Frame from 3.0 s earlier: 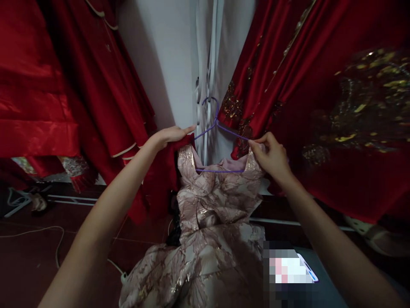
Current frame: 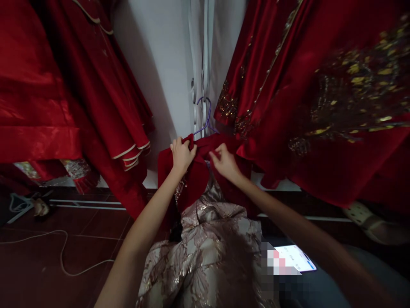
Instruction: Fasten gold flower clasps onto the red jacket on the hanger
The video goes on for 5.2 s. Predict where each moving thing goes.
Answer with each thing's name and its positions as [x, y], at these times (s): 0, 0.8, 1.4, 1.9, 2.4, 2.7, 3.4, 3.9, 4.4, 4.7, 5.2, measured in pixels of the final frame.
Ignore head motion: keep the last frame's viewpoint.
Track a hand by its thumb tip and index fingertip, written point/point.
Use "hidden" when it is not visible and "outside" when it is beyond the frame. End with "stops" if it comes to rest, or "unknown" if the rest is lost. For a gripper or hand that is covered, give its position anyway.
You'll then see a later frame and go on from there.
red jacket with gold flower clasps: [197, 167] [204, 160] [204, 161] [204, 162] [204, 160] [202, 158] [203, 162] [206, 165] [204, 166] stops
left hand: [195, 145]/[191, 145] [202, 171]/[201, 166] [201, 170]/[202, 167] [206, 171]/[206, 169] [211, 173]/[211, 171] [215, 180]/[218, 168] [206, 177]/[208, 172] [200, 180]/[199, 174] [184, 178]/[180, 175] stops
right hand: [214, 156]/[217, 155] [209, 170]/[212, 163] [209, 169]/[207, 165] [209, 169]/[207, 163] [211, 170]/[209, 163] [210, 172]/[212, 160] [220, 182]/[223, 178] [208, 192]/[205, 188] [206, 196]/[202, 191] [194, 180]/[192, 175] [186, 177]/[185, 173]

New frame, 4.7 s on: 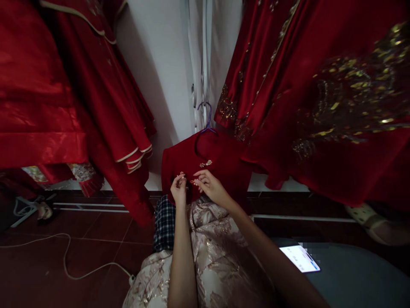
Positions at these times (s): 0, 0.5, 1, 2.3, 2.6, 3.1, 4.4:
left hand: [185, 179]/[183, 175] [185, 180]/[184, 175] [187, 182]/[186, 178] [195, 197]/[195, 190] [197, 198]/[195, 191] [197, 197]/[196, 195] [188, 196]/[190, 192]
right hand: [196, 182]/[194, 176] [188, 178]/[186, 175] [189, 177]/[188, 174] [208, 184]/[208, 183] [203, 191]/[203, 188] [202, 193]/[201, 190] [209, 191]/[209, 184]

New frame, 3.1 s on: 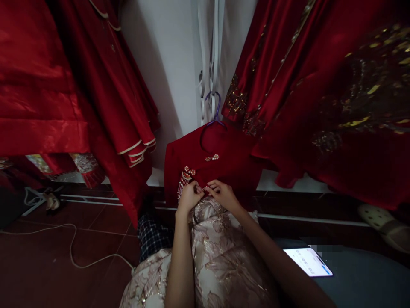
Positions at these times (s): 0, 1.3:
left hand: [202, 193]/[201, 191] [192, 192]/[195, 188]
right hand: [207, 189]/[207, 187] [215, 188]/[216, 180]

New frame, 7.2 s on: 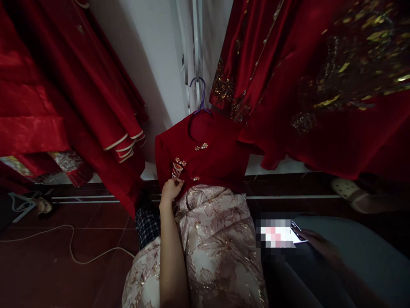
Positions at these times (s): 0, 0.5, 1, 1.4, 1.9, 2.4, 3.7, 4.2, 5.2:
left hand: [184, 182]/[182, 183] [185, 183]/[185, 184] [193, 183]/[194, 179] [194, 184]/[193, 182] [198, 181]/[193, 179] [197, 181]/[191, 180] [181, 165]/[182, 163] [181, 165]/[181, 164] [201, 147]/[203, 147]

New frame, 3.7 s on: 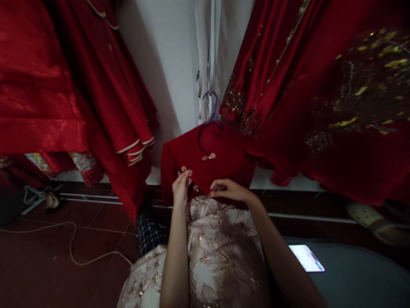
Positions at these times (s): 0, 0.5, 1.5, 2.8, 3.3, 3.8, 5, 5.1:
pink and gold brocade dress: [217, 248] [217, 248] [217, 248] [210, 235] [208, 235] [209, 228] [211, 233] [212, 234]
red jacket with gold flower clasps: [208, 164] [208, 165] [209, 166] [224, 153] [178, 184] stops
left hand: [188, 173]/[189, 171] [188, 174]/[188, 173] [209, 158]/[211, 158] [166, 150]/[167, 148] [178, 151]/[174, 143] [170, 155]/[168, 161] [219, 174]/[218, 174] [220, 172]/[219, 174]
right hand: [213, 195]/[212, 193] [213, 197]/[211, 195] [220, 171]/[220, 173] [244, 146]/[249, 150] [247, 144]/[245, 144] [266, 148]/[265, 147] [259, 140]/[258, 138] [253, 138]/[253, 135]

